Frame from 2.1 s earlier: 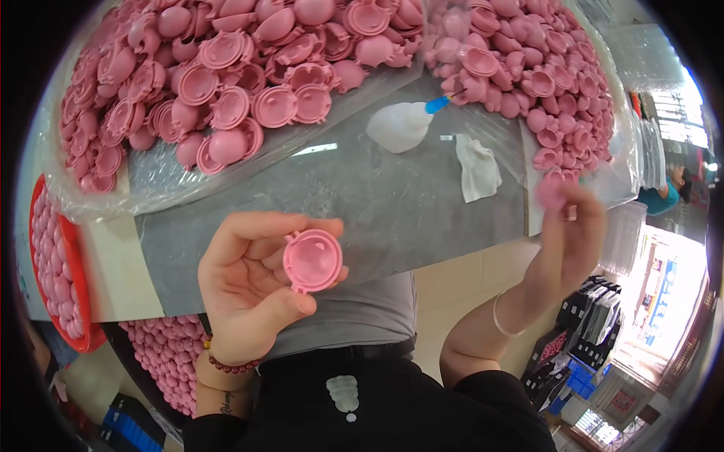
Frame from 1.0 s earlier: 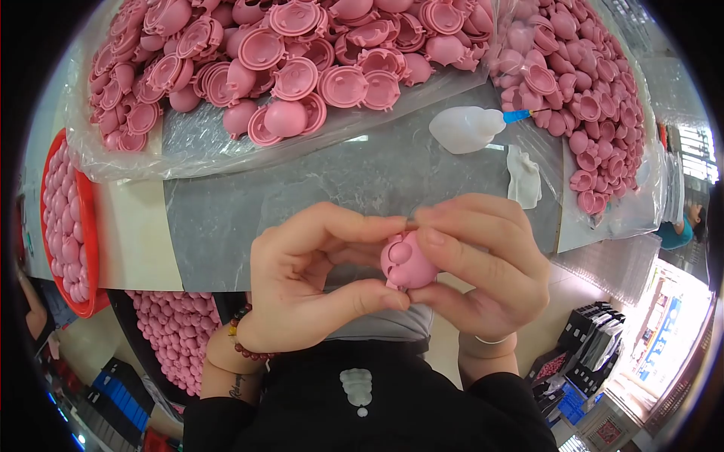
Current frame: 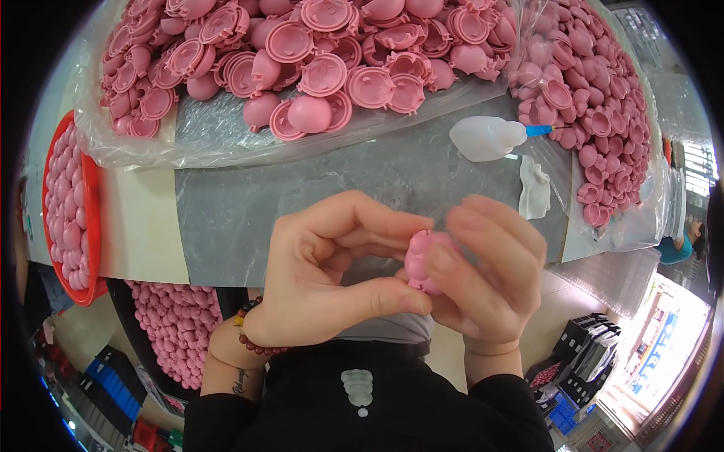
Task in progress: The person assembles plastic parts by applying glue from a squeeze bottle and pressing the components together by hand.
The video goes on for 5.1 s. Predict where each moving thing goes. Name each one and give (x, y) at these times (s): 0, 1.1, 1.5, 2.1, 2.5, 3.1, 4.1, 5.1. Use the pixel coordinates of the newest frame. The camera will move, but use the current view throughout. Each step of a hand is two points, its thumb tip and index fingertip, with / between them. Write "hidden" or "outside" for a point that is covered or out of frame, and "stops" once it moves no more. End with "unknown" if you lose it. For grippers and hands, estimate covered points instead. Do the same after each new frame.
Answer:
white glue squeeze bottle with blue nozzle: (490, 138) (490, 138) (490, 138) (490, 138) (490, 138) (580, 205) (540, 236) (577, 286)
pink rimmed plastic half-shell: (414, 263) (431, 289) (427, 301) (427, 296) (402, 283) (180, 247) hidden hidden
pink domed plastic cap with ears: (430, 259) (432, 272) (428, 287) (428, 281) (403, 268) (177, 230) hidden hidden
pink rimmed plastic half-shell: (284, 123) (284, 123) (284, 123) (284, 123) (284, 123) (284, 123) (295, 116) (390, 279)
left hand: (415, 307)/(418, 232) (406, 307)/(402, 240) (406, 308)/(411, 268) (416, 310)/(424, 259) (413, 332)/(405, 231) (177, 269)/(158, 200) (289, 191)/(283, 130) (387, 277)/(411, 238)
right hand: (418, 262)/(424, 245) (434, 310)/(439, 253) (443, 300)/(438, 268) (439, 301)/(462, 248) (553, 291)/(566, 195) (573, 207)/(575, 166) (530, 258)/(520, 193) (597, 335)/(586, 239)

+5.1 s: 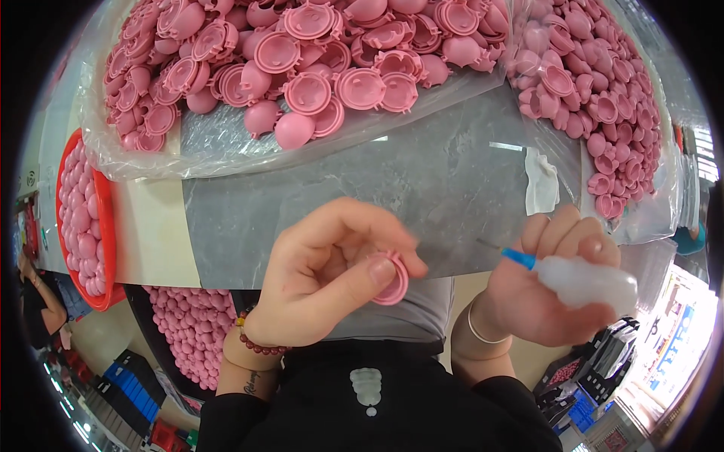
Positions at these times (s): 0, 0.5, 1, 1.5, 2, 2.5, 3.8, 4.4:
white glue squeeze bottle with blue nozzle: (583, 284) (532, 337) (525, 336) (530, 329) (536, 319) (535, 330) (484, 141) (484, 141)
pink rimmed plastic half-shell: (387, 278) (415, 258) (417, 260) (416, 263) (418, 265) (401, 248) (380, 238) (411, 267)
pink domed plastic cap with ears: hidden hidden hidden hidden hidden hidden (461, 233) (433, 268)
left hand: (387, 276)/(410, 237) (387, 288)/(408, 214) (394, 297)/(408, 219) (393, 300)/(409, 224) (392, 303)/(410, 229) (388, 296)/(382, 217) (360, 273)/(369, 175) (406, 299)/(413, 228)
right hand: (606, 335)/(593, 232) (537, 426)/(520, 294) (515, 428)/(495, 291) (526, 424)/(513, 279) (534, 415)/(528, 268) (538, 406)/(517, 278) (464, 249)/(475, 212) (413, 308)/(457, 257)

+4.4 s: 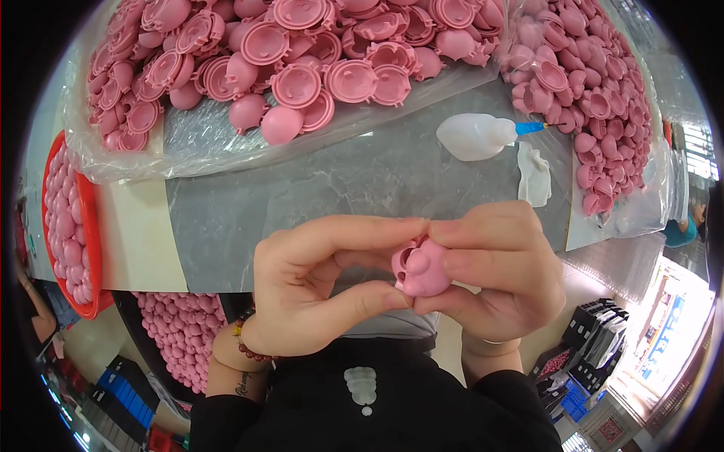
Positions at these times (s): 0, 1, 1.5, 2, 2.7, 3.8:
white glue squeeze bottle with blue nozzle: (478, 136) (478, 136) (478, 136) (478, 136) (494, 150) (538, 242)
pink rimmed plastic half-shell: (404, 268) (401, 281) (408, 279) (408, 322) (270, 300) hidden
pink domed plastic cap with ears: (427, 268) (415, 279) (418, 264) (415, 308) (267, 282) hidden
pink rimmed plastic half-shell: (248, 111) (248, 111) (248, 111) (248, 111) (248, 111) (228, 114)
left hand: (398, 300)/(404, 227) (399, 311)/(404, 241) (396, 321)/(403, 231) (418, 342)/(404, 290) (189, 329)/(309, 255) (265, 180)/(260, 127)
right hand: (407, 308)/(451, 256) (393, 262)/(406, 263) (387, 296)/(440, 243) (414, 345)/(423, 265) (477, 166)/(510, 128) (543, 260)/(521, 203)

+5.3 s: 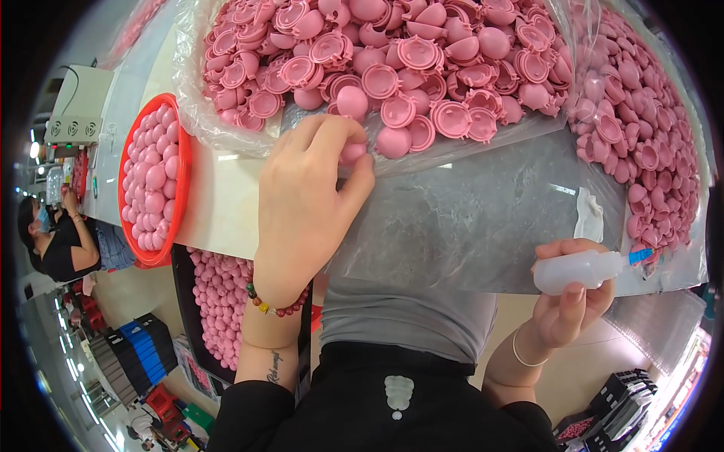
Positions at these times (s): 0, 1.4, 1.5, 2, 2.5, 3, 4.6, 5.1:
white glue squeeze bottle with blue nozzle: (580, 271) (550, 267) (569, 255) (561, 345) (560, 346) (563, 345) (590, 307) (559, 199)
pink rimmed plastic half-shell: (352, 150) (468, 260) (468, 260) (466, 269) (469, 274) (469, 275) (463, 266) (451, 262)
left hand: (361, 157)/(358, 136) (456, 280)/(474, 225) (452, 280)/(469, 220) (448, 295)/(465, 232) (449, 302)/(468, 239) (448, 302)/(470, 238) (442, 299)/(459, 227) (428, 280)/(460, 215)
right hand: (579, 289)/(573, 242) (565, 295)/(519, 245) (584, 294)/(544, 221) (540, 429)/(557, 303) (530, 433)/(542, 297) (537, 435)/(550, 300) (572, 382)/(587, 274) (549, 211)/(576, 182)

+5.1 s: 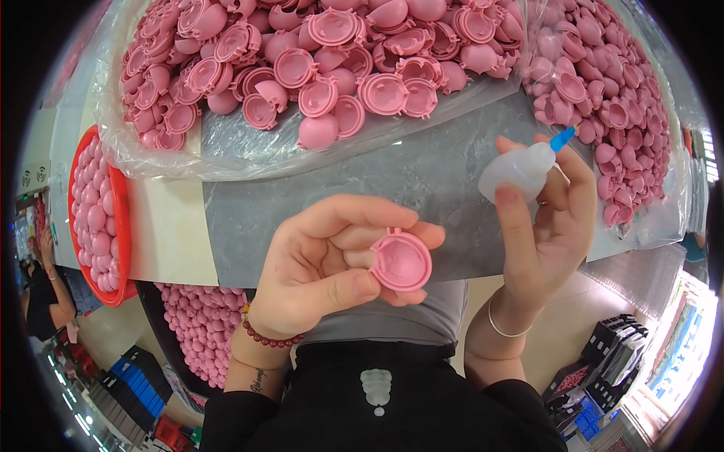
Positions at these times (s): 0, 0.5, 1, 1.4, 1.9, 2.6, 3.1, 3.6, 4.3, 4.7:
white glue squeeze bottle with blue nozzle: (519, 172) (488, 168) stops
pink rimmed plastic half-shell: (400, 261) (370, 249) (402, 243) (397, 242) (408, 254) (423, 255) (424, 273) (417, 286) (447, 313) (436, 324)
pink domed plastic cap with ears: hidden hidden (606, 187) (607, 213) (495, 230) (484, 231) (445, 271) (423, 276) (445, 302) (434, 313)
left hand: (374, 289)/(400, 208) (323, 270)/(375, 188) (388, 290)/(387, 195) (381, 275)/(385, 191) (395, 289)/(391, 199) (418, 312)/(406, 220) (421, 301)/(427, 236) (415, 319)/(420, 250) (417, 350)/(399, 264) (412, 352)/(368, 270)
right hand: (509, 186)/(537, 150) (505, 187)/(552, 144) (604, 192)/(614, 185) (597, 218)/(600, 212) (519, 226)/(530, 214) (492, 253)/(503, 211) (428, 292)/(462, 243) (407, 278)/(423, 271) (412, 327)/(430, 279) (438, 348)/(426, 301)

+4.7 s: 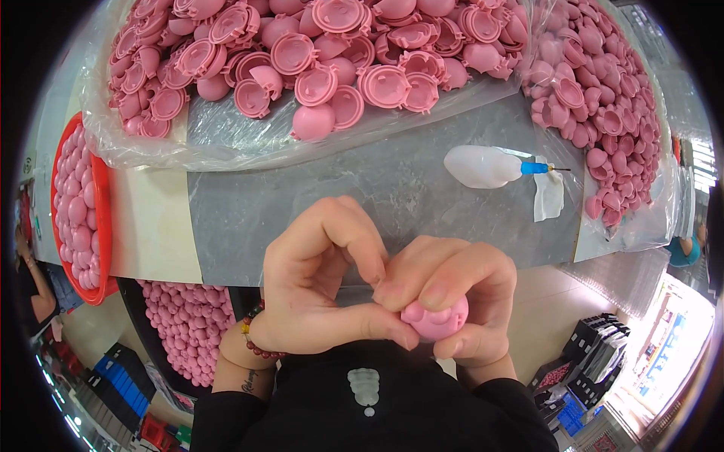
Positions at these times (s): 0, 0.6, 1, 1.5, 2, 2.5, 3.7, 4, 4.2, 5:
white glue squeeze bottle with blue nozzle: (485, 166) (485, 166) (485, 166) (505, 169) (523, 194) (520, 195) (608, 260) (613, 255) (612, 248) (540, 344)
pink rimmed plastic half-shell: (437, 324) (422, 326) (410, 310) (333, 277) (99, 213) hidden hidden hidden hidden hidden
pink domed plastic cap with ears: (434, 313) (422, 316) (410, 298) (332, 261) (96, 202) hidden hidden hidden hidden hidden
pink rimmed plastic half-shell: (313, 121) (313, 121) (313, 121) (313, 121) (313, 121) (313, 121) (404, 273) (414, 263) (413, 260) (428, 265)
left hand: (409, 353)/(364, 268) (407, 339)/(418, 284) (424, 338)/(424, 270) (319, 329)/(346, 239) (125, 211)/(100, 184) (145, 184)/(122, 143) (420, 305)/(423, 239) (405, 284)/(405, 214) (398, 292)/(409, 232) (416, 302)/(405, 223)
right hand: (438, 348)/(427, 302) (442, 356)/(433, 321) (426, 355)/(484, 240) (477, 183)/(499, 159) (516, 193)/(518, 169) (509, 194)/(515, 167) (620, 267)/(600, 220) (629, 252)/(610, 223) (631, 248)/(612, 218) (518, 433)/(504, 301)

